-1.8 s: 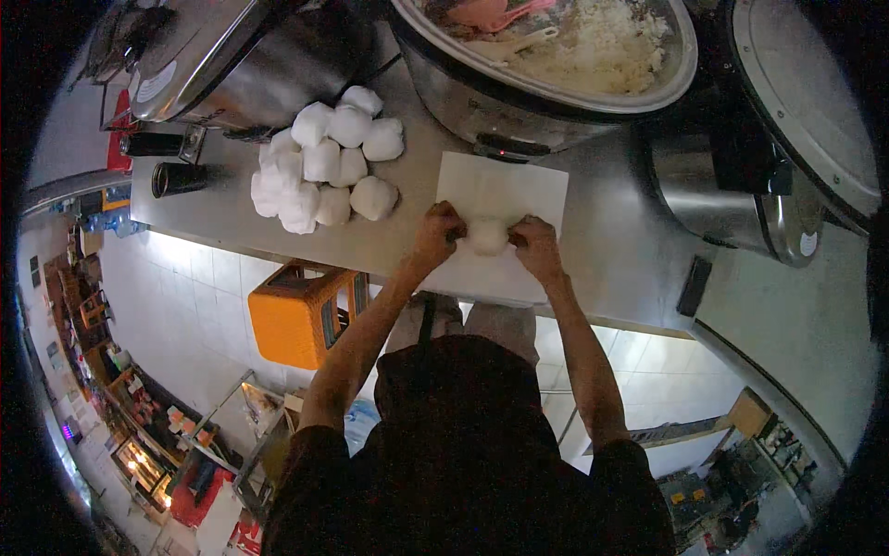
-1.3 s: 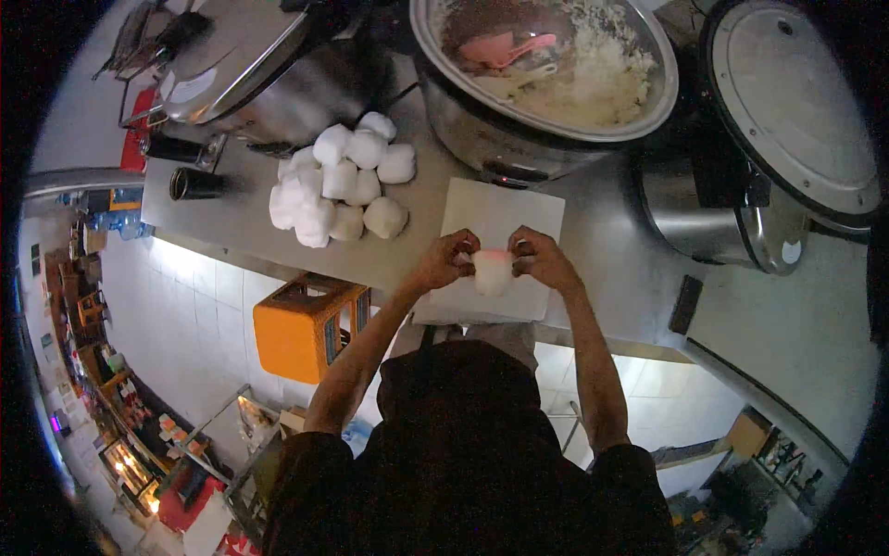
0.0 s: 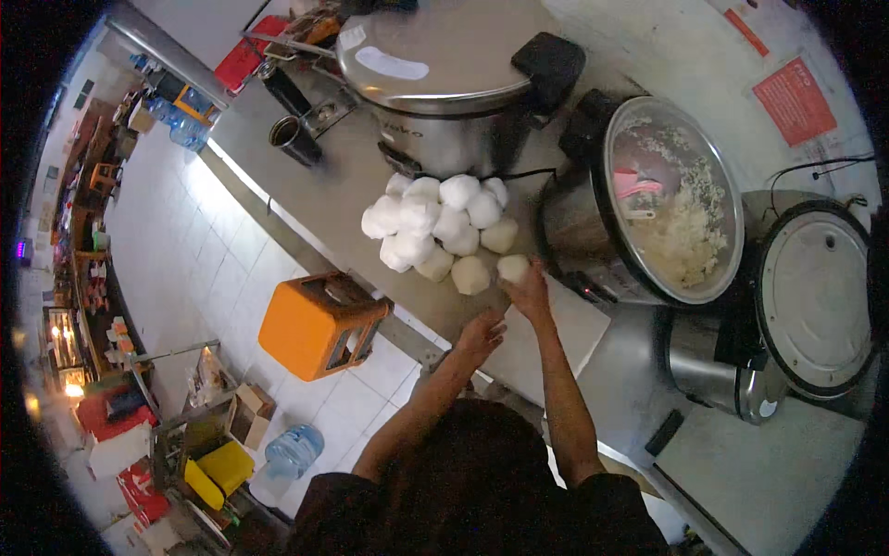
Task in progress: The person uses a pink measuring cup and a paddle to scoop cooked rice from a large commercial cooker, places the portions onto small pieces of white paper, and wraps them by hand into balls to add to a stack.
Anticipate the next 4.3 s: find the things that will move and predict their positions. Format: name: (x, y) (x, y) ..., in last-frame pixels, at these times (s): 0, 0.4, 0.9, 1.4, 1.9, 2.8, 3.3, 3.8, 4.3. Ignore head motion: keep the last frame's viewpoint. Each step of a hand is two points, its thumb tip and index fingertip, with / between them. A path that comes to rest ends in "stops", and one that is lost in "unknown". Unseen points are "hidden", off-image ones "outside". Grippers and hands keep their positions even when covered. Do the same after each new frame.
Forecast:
paper-wrapped rice ball: (514, 270) (504, 254) (510, 249) stops
pink measuring cup: (628, 185) (628, 185) (628, 185) (661, 150) (545, 200) (559, 212) (571, 220) (562, 208) (553, 203)
cream rice paddle: (632, 215) (632, 215) (632, 215) (632, 215) (598, 220) (708, 199) (694, 229) (675, 275) (678, 234)
left hand: (496, 317)/(499, 314) (465, 304)/(463, 292) (465, 306)/(471, 300) (586, 286)/(569, 249) (571, 246)/(570, 238) (600, 254)/(583, 238) (613, 253)/(586, 223) (614, 247)/(591, 225) (608, 244)/(585, 225)
right hand: (505, 282)/(525, 260) (485, 262)/(517, 248) (584, 284)/(585, 266) (666, 182)/(678, 175) (635, 221)/(636, 211) (721, 217)/(724, 204) (712, 255)/(715, 252) (685, 291)/(688, 288) (689, 245)/(693, 250)

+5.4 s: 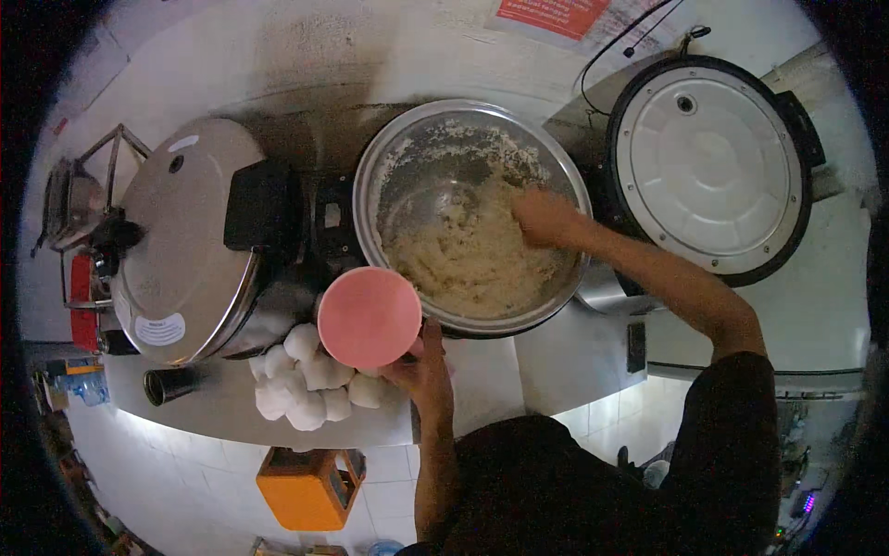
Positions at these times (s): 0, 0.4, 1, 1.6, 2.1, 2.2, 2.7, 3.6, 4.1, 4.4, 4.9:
pink measuring cup: (369, 317) (375, 309) (372, 302) (376, 304) (384, 332) (381, 340) (348, 373) (322, 384) (319, 419) (312, 414) (314, 429)
cream rice paddle: (507, 218) (489, 165) (532, 218) (526, 224) (539, 190) (537, 250) (510, 233) (467, 221) (455, 214) (432, 265) (388, 257)
left hand: (429, 325)/(403, 329) (432, 319)/(402, 315) (431, 319)/(392, 308) (419, 310)/(390, 306) (431, 344)/(412, 334) (426, 350)/(411, 341) (393, 378)/(369, 366) (372, 393)/(370, 388) (347, 424)/(343, 409) (351, 413)/(338, 404) (354, 429)/(336, 418)
right hand: (532, 238)/(531, 225) (522, 183)/(519, 173) (554, 234)/(555, 219) (549, 232)/(552, 220) (567, 219)/(567, 208) (563, 241)/(562, 231) (544, 243)/(540, 231) (507, 239)/(500, 225) (483, 228)/(483, 213) (460, 274)/(457, 262) (424, 246)/(431, 239)

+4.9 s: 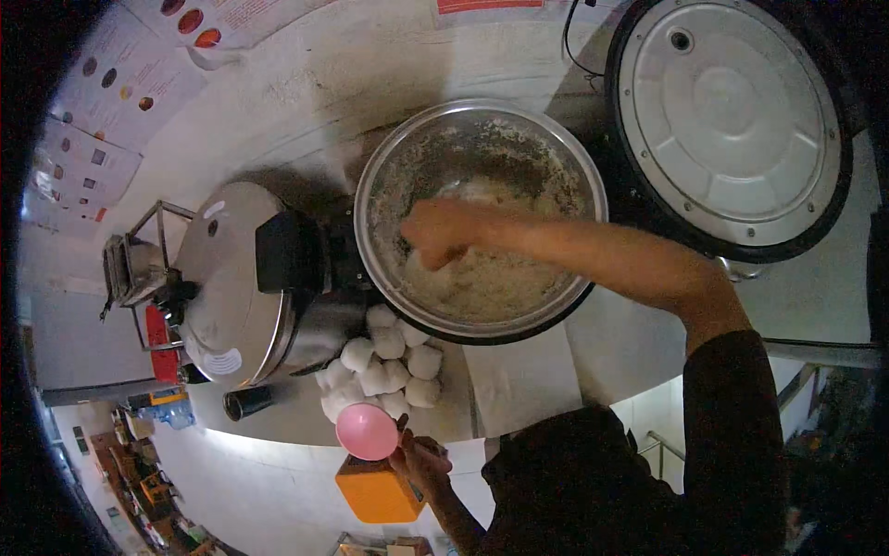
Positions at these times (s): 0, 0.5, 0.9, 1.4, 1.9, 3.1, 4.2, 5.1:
pink measuring cup: (367, 431) (368, 419) (377, 379) (370, 316) (381, 329) (464, 199) (434, 369) (461, 222)
cream rice paddle: (421, 268) (412, 250) (437, 230) (444, 214) (472, 242) (480, 143) (440, 250) (471, 223)
left hand: (402, 430)/(388, 421) (404, 421)/(398, 408) (422, 382)/(413, 371) (412, 315)/(396, 312) (414, 322)/(392, 325) (471, 255)/(478, 258) (445, 407)/(449, 396) (465, 294)/(470, 292)
right hand: (450, 254)/(456, 245) (434, 235)/(445, 233) (462, 224)/(468, 217) (452, 212)/(448, 198) (486, 241)/(494, 232) (529, 189)/(513, 162) (443, 253)/(449, 244) (522, 248)/(499, 218)

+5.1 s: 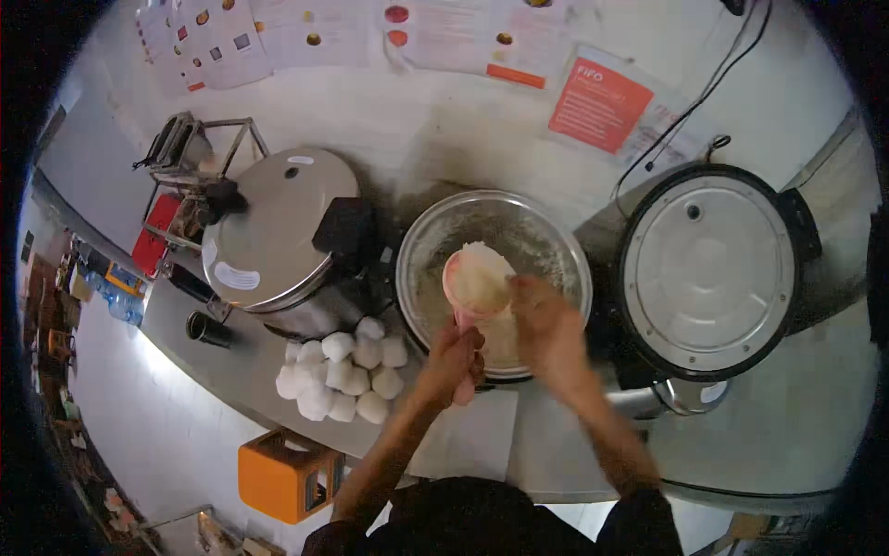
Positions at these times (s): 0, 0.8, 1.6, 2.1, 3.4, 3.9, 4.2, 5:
pink measuring cup: (476, 284) (504, 285) (490, 281) (460, 378) (483, 308) stops
cream rice paddle: (492, 284) (517, 285) (505, 276) (503, 374) (486, 333) stops
left hand: (468, 328)/(469, 330) (505, 322)/(505, 324) (487, 330)/(485, 324) (454, 427)/(460, 421) (431, 436)/(425, 436) (412, 458)/(425, 445) (411, 456)/(415, 450) (460, 487)/(470, 462)
right hand: (527, 309)/(522, 283) (556, 313)/(545, 281) (552, 324)/(535, 287) (510, 388)/(514, 374) (483, 456)/(503, 441) (492, 479)/(487, 464) (494, 476)/(492, 471) (491, 425)/(493, 420)

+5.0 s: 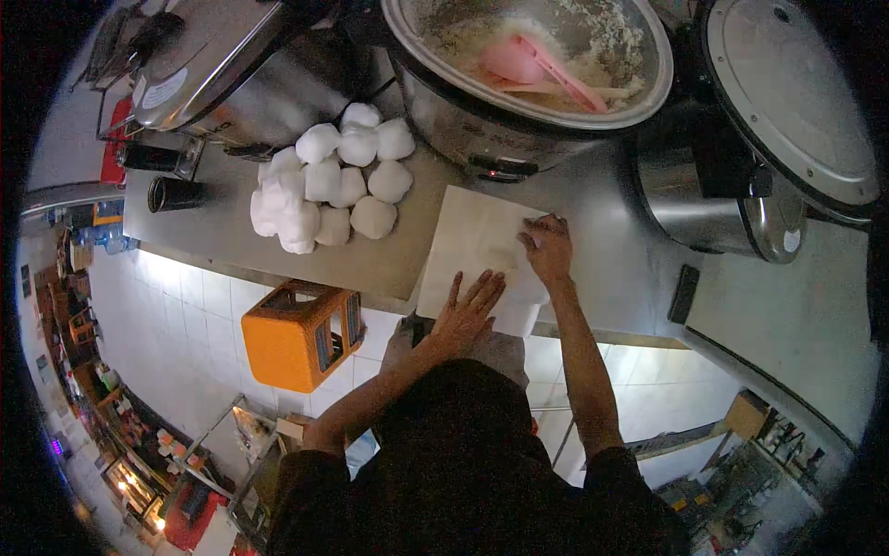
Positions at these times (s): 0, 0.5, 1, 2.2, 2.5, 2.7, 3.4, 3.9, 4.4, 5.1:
white paper rice wrapper: (489, 254) (498, 258) (484, 273) (504, 275) (504, 274) (502, 272) (508, 290) (472, 284) (451, 287) (349, 177)
left hand: (491, 320)/(503, 285) (485, 323)/(497, 285) (466, 303)/(469, 286) (456, 269)/(467, 260) (444, 271)/(468, 260) (453, 266)/(469, 259) (476, 289)/(487, 270) (458, 292)/(451, 271) (473, 289)/(484, 267) (389, 287)/(392, 280)
right hand: (527, 235)/(529, 228) (506, 233)/(512, 222) (495, 307)/(490, 293) (514, 295)/(516, 281) (511, 307)/(510, 290) (513, 299)/(512, 287) (512, 299)/(521, 275) (478, 281)/(489, 250) (455, 285)/(459, 245) (407, 195)/(407, 153)

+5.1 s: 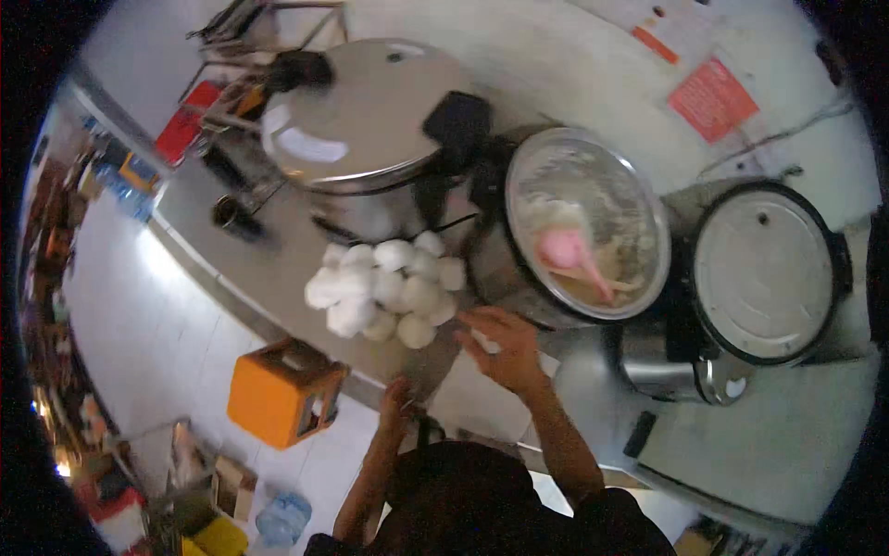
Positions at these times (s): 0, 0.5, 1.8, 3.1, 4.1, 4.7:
pink measuring cup: (561, 247) (571, 206) (436, 257) (454, 241) (442, 235) (582, 213)
cream rice paddle: (567, 272) (567, 272) (530, 239) (534, 241) (536, 233) (623, 192)
left hand: (400, 387)/(402, 381) (534, 331)/(527, 307) (506, 276)/(483, 265) (514, 267)/(496, 273) (483, 278)/(474, 263) (579, 255)/(573, 256)
right hand: (469, 327)/(480, 298) (587, 237)/(590, 203) (544, 266)/(535, 250) (547, 257)/(545, 249) (563, 235)/(558, 243) (630, 245)/(634, 223)

